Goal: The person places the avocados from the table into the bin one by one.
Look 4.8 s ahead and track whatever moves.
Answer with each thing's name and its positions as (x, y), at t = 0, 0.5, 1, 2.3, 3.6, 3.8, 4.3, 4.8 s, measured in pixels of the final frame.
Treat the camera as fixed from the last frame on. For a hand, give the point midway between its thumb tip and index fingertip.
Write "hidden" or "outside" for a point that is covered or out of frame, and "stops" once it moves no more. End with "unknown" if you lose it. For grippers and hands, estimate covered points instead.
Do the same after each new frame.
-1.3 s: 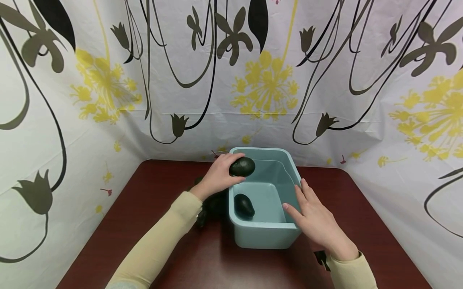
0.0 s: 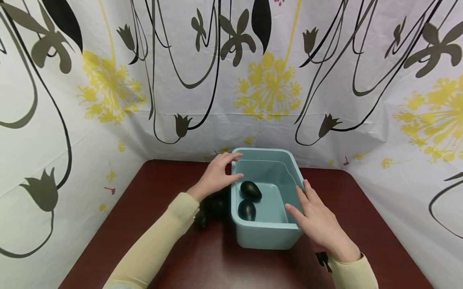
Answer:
left hand: (247, 165) (244, 166) (235, 171) (214, 196) (207, 213) (208, 215) (209, 220) (209, 222)

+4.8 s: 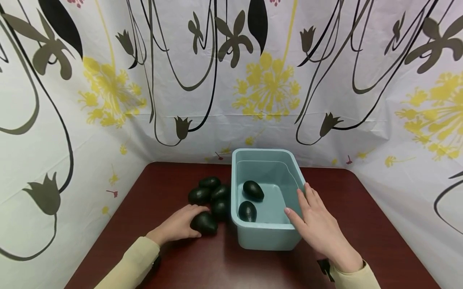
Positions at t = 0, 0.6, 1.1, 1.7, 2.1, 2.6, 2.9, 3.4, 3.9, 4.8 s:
dark green avocado: (204, 223) (205, 218) (205, 206) (206, 196) (207, 191) (210, 183) (212, 178) (223, 168) (232, 162) (250, 169)
left hand: (210, 223) (211, 218) (211, 206) (210, 196) (212, 191) (215, 182) (217, 178) (227, 168) (237, 161) (256, 169)

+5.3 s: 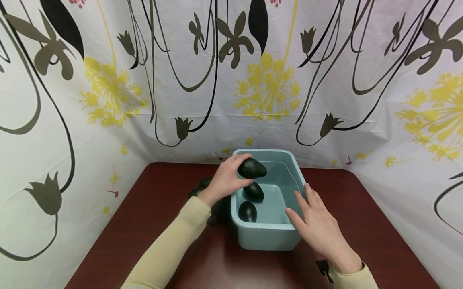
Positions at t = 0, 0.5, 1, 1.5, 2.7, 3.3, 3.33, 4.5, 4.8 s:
dark green avocado: (251, 169) (250, 173) (250, 173) (267, 194) stops
left hand: (257, 169) (255, 172) (254, 173) (252, 171) (240, 168) (225, 176) (224, 177) (201, 191) (203, 194)

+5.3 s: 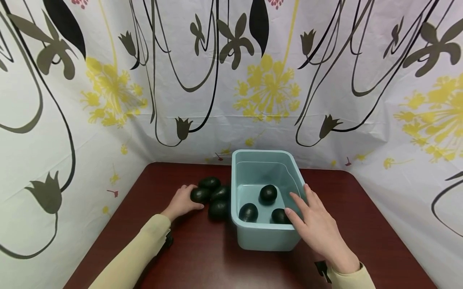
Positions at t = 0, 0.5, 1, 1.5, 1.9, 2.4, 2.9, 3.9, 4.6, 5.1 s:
dark green avocado: (200, 195) (199, 193) (197, 189) (198, 186) (203, 183) (211, 177) (213, 175) (234, 169) (243, 174) (249, 179)
left hand: (205, 196) (204, 194) (205, 189) (206, 185) (209, 181) (216, 177) (219, 175) (240, 168) (249, 174) (255, 179)

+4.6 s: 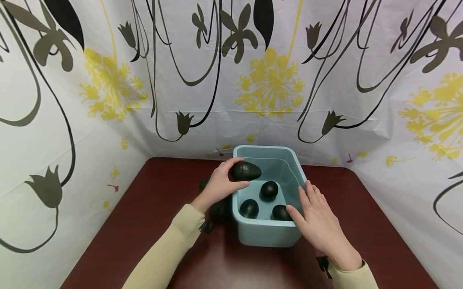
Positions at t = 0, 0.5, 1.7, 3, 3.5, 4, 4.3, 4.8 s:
dark green avocado: (245, 171) (251, 175) (250, 179) (256, 197) stops
left hand: (251, 171) (257, 175) (255, 176) (236, 174) (230, 190) (229, 203) (229, 207) (227, 211)

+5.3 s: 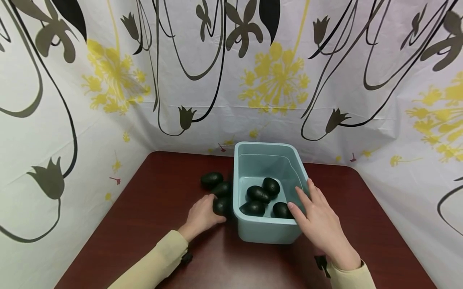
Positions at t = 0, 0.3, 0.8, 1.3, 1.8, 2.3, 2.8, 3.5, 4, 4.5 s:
dark green avocado: (222, 206) (219, 200) (215, 192) (214, 185) (215, 182) (214, 178) (220, 169) (235, 159) (242, 156) (247, 154)
left hand: (226, 208) (223, 201) (221, 192) (217, 185) (217, 183) (216, 178) (223, 170) (236, 161) (243, 157) (249, 154)

